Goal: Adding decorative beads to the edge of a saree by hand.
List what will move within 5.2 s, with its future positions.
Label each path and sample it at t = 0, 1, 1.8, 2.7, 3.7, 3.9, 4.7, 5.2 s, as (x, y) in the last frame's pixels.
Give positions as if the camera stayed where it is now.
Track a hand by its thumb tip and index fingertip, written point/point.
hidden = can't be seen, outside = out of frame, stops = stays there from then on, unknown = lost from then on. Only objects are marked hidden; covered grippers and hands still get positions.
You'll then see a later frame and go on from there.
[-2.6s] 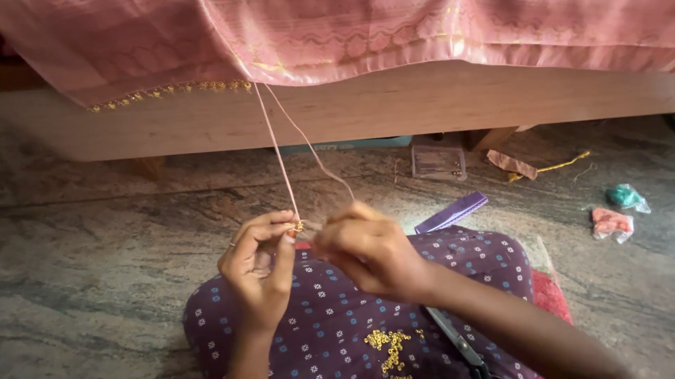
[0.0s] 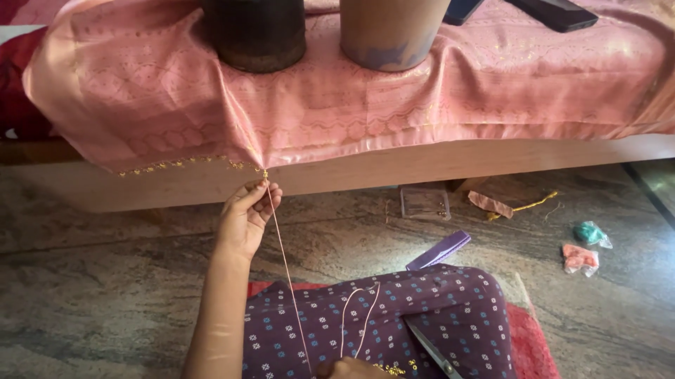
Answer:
needle with pink thread: (306, 337) (307, 341) (326, 314) (324, 310) (308, 313) stops
small cluster of gold beads: (264, 174) (265, 154) (265, 154) (265, 154) hidden hidden hidden hidden
left hand: (260, 188)/(264, 185) (244, 181)/(249, 178) (139, 153)/(136, 152) (385, 360)/(389, 350) (349, 330)/(367, 326) (351, 338)/(362, 328) (333, 306)/(354, 309) (346, 315)/(355, 301)
right hand: outside (334, 374)/(330, 368) (341, 352)/(340, 350) (363, 278)/(360, 271) (372, 296)/(370, 290) (376, 297)/(373, 289) (381, 238)/(378, 235) (376, 238)/(373, 236)

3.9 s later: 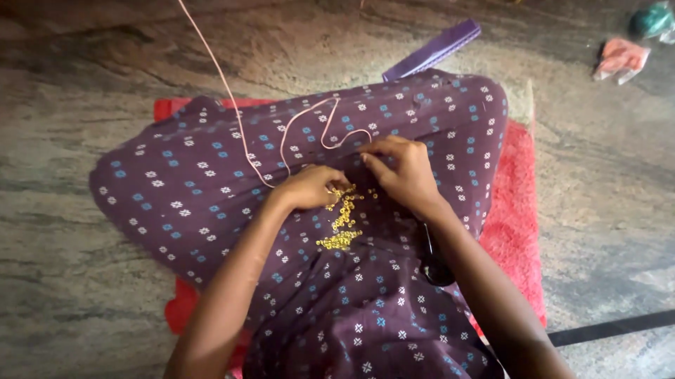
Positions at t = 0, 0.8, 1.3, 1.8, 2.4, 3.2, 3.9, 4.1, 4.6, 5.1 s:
needle with pink thread: (272, 181) (273, 174) (275, 171) (274, 170) (273, 169) (274, 156) (271, 167) (272, 166) (271, 165) (249, 109)
small bunch of gold beads: (337, 192) (327, 187) (336, 192) (331, 195) (331, 196) hidden hidden hidden hidden (287, 125)
left hand: (334, 198)/(347, 186) (308, 170)/(336, 171) (325, 181)/(337, 162) (326, 187)/(335, 172) (324, 189)/(334, 173) (296, 185)/(306, 168) (325, 179)/(329, 177) (322, 183)/(330, 180) (325, 180)/(324, 182) (266, 98)/(275, 106)
right hand: (365, 158)/(361, 148) (378, 72)/(373, 68) (371, 73)/(366, 70) (371, 72)/(367, 69) (370, 74)/(366, 70) (366, 78)/(364, 73) (365, 78)/(362, 72) (366, 77)/(363, 72) (367, 74)/(363, 68) (371, 64)/(370, 51)

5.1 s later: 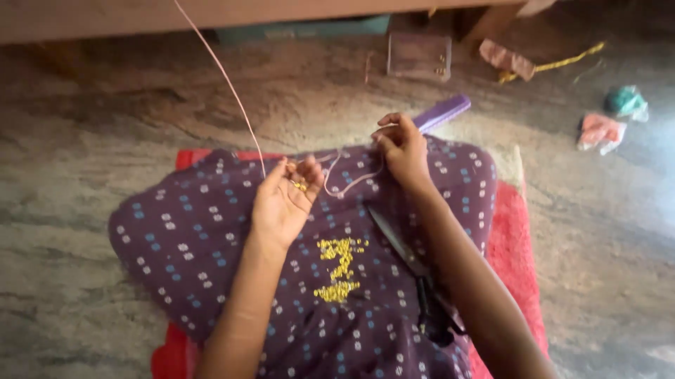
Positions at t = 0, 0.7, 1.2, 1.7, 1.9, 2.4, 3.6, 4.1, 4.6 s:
needle with pink thread: (266, 168) (230, 136) (233, 129) (248, 122) (249, 120) (253, 120) (246, 124) (239, 133) (253, 127)
small bunch of gold beads: (299, 185) (266, 147) (264, 151) (268, 155) (272, 156) (278, 155) (291, 147) stops
left hand: (283, 162)/(290, 168) (241, 125)/(252, 134) (242, 130)/(252, 135) (246, 134)/(258, 141) (250, 133)/(264, 138) (264, 134)/(278, 142) (276, 140)/(290, 137) stops
right hand: (376, 137)/(376, 126) (292, 162)/(290, 152) (293, 170)/(291, 160) (293, 172)/(291, 162) (295, 168)/(293, 160) (297, 164)/(297, 158) (301, 156)/(299, 150) stops

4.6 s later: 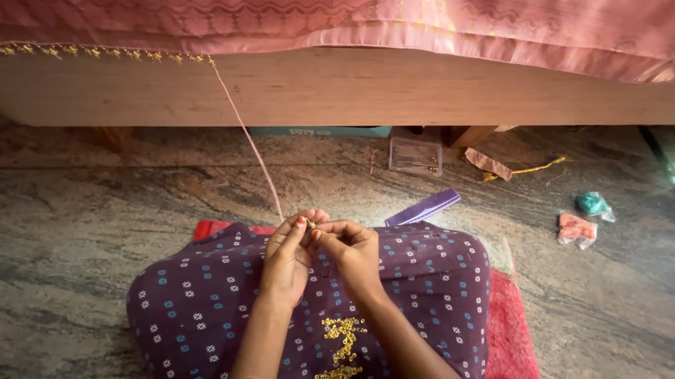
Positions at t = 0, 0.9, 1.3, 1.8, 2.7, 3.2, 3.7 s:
pink saree: (348, 23) (348, 23) (348, 23) outside outside outside outside
needle with pink thread: (278, 208) (278, 207) (292, 277) (306, 244) stops
small bunch of gold beads: (311, 224) (311, 222) (295, 157) (276, 106) (269, 90) (278, 89) hidden
left hand: (299, 221)/(309, 215) (301, 223)/(310, 212) (229, 147)/(235, 147) (231, 69)/(234, 70) (238, 71)/(241, 81) (211, 66)/(241, 64) (259, 82)/(253, 68)
right hand: (319, 233)/(318, 229) (318, 232)/(316, 227) (300, 168)/(298, 165) (280, 121)/(280, 111) (272, 101)/(273, 92) (280, 100)/(282, 92) (281, 103)/(282, 95)

